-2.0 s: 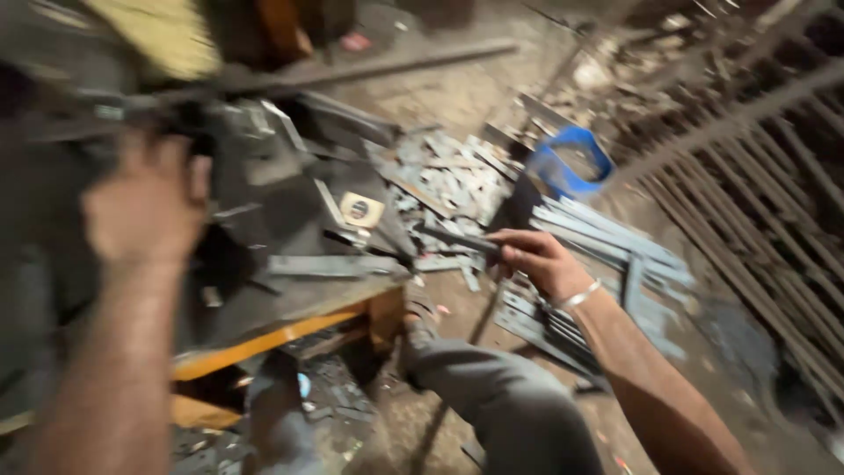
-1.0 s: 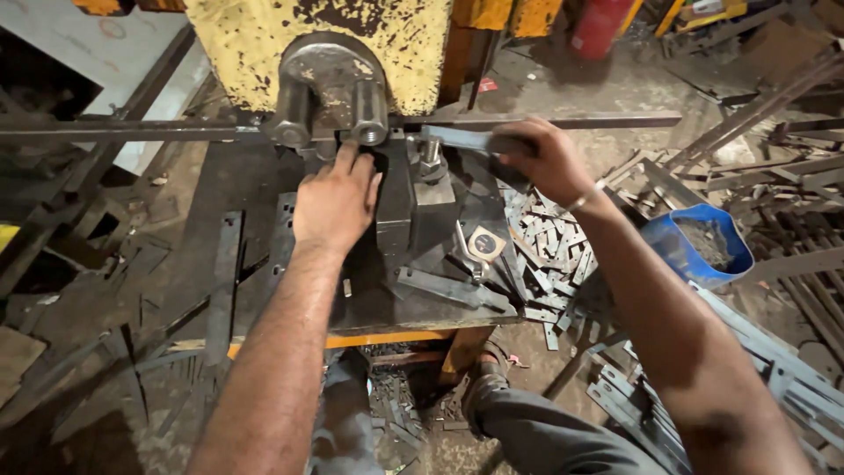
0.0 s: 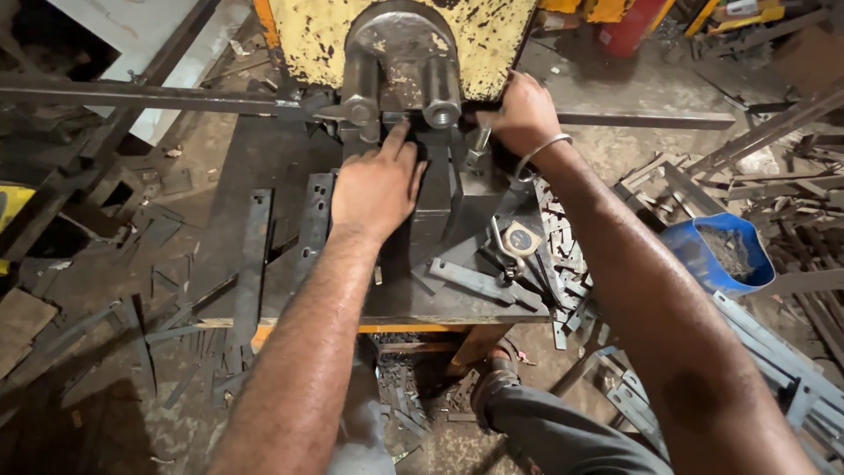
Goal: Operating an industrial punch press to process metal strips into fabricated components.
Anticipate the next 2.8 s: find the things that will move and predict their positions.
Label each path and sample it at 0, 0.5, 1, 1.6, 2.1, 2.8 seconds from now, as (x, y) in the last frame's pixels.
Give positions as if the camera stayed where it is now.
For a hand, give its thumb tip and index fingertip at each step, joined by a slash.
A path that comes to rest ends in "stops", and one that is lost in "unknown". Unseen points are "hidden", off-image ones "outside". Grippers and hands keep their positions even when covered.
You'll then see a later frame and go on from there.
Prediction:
right hand: (475, 116)/(489, 91) (478, 115)/(486, 90) (480, 110)/(485, 86) (478, 111)/(476, 84) (484, 115)/(493, 80) (496, 122)/(510, 103)

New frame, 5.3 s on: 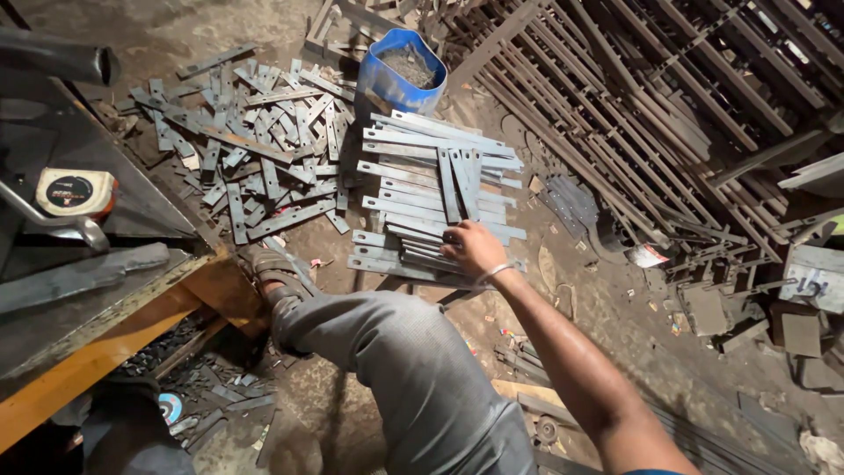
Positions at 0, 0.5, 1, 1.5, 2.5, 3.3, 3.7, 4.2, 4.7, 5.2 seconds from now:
flat grey metal strip: (425, 230) (423, 223) (353, 187) (117, 263) (129, 294) (78, 369) (93, 345) outside outside outside
right hand: (444, 245)/(449, 233) (442, 236)/(445, 225) (365, 217)/(364, 198) (114, 271)/(106, 271) (57, 340)/(27, 308) (130, 412)/(97, 397) (134, 391)/(112, 357) outside outside outside

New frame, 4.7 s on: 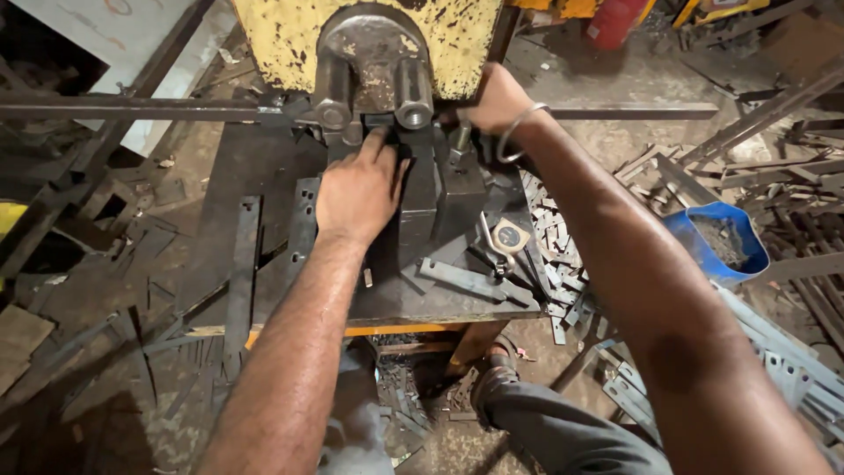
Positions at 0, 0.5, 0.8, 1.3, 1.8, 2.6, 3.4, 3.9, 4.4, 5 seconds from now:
right hand: (445, 123)/(447, 96) (468, 118)/(469, 102) (469, 117)/(468, 94) (464, 115)/(483, 95) (456, 115)/(462, 87) (464, 112)/(460, 86) (457, 113)/(456, 97) (455, 116)/(457, 95) (451, 116)/(457, 97) (445, 113)/(448, 90)

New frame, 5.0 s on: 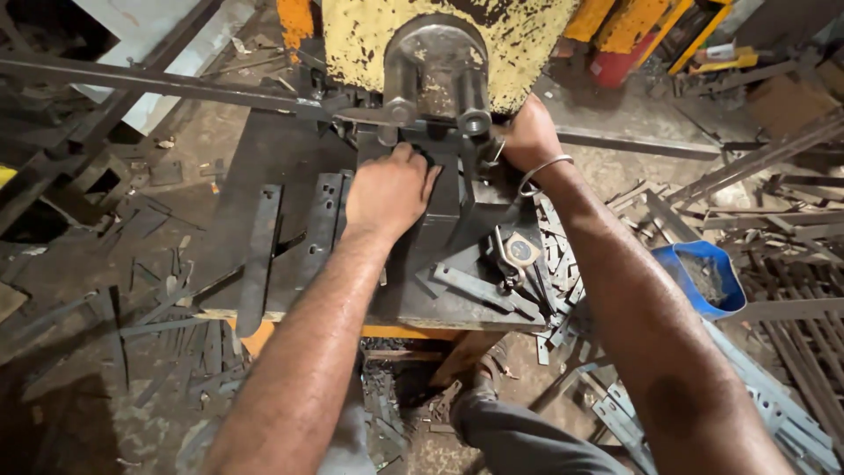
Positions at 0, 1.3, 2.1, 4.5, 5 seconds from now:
flat grey metal strip: hidden (519, 120) (747, 331) (774, 391) (778, 429)
right hand: (480, 122)/(485, 101) (524, 140)/(531, 118) (691, 344)/(717, 321) (720, 390)/(733, 393) (676, 426)/(684, 425)

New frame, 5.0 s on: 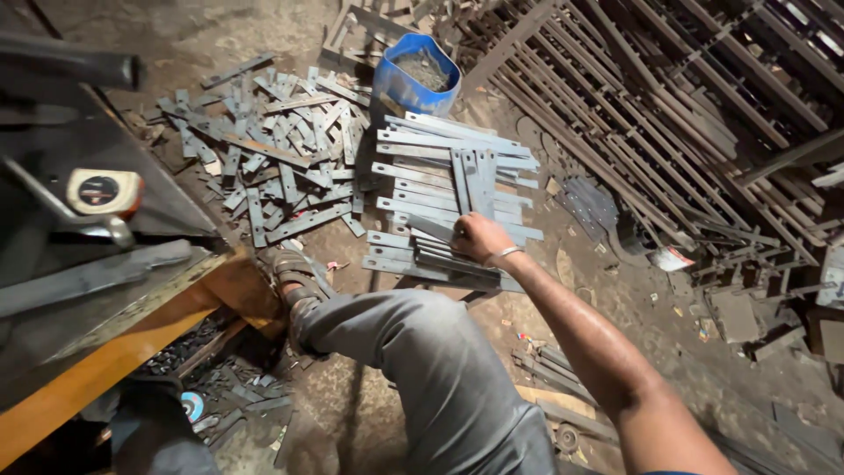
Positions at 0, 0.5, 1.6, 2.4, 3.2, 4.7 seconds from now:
flat grey metal strip: (442, 231) (367, 237) hidden (162, 272) (169, 429) (193, 246)
right hand: (454, 242)/(460, 236) (397, 253)/(392, 243) (60, 310)/(87, 303) (195, 272)/(178, 259) (225, 417)/(206, 397) (247, 279)/(225, 249)

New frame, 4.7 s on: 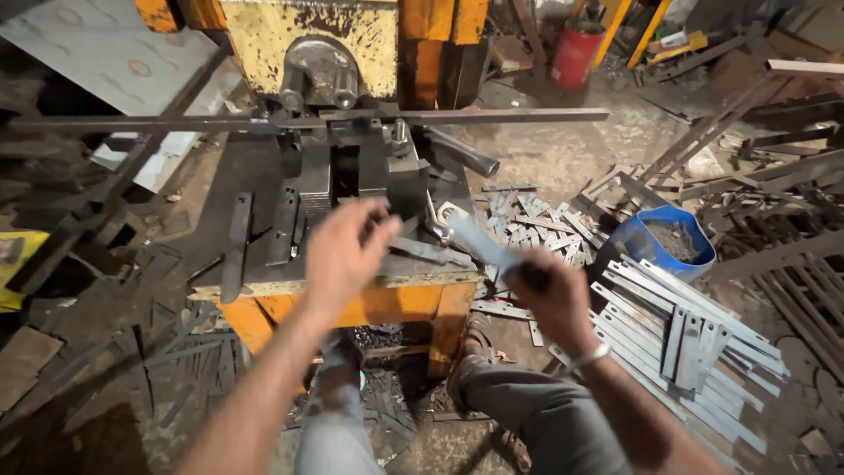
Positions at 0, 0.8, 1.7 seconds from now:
flat grey metal strip: (485, 247) (406, 114) (399, 115)
left hand: (399, 227)/(385, 208) (370, 164)/(358, 160) (370, 163)/(350, 162)
right hand: (505, 278)/(507, 255) (426, 128)/(434, 115) (400, 121)/(421, 109)

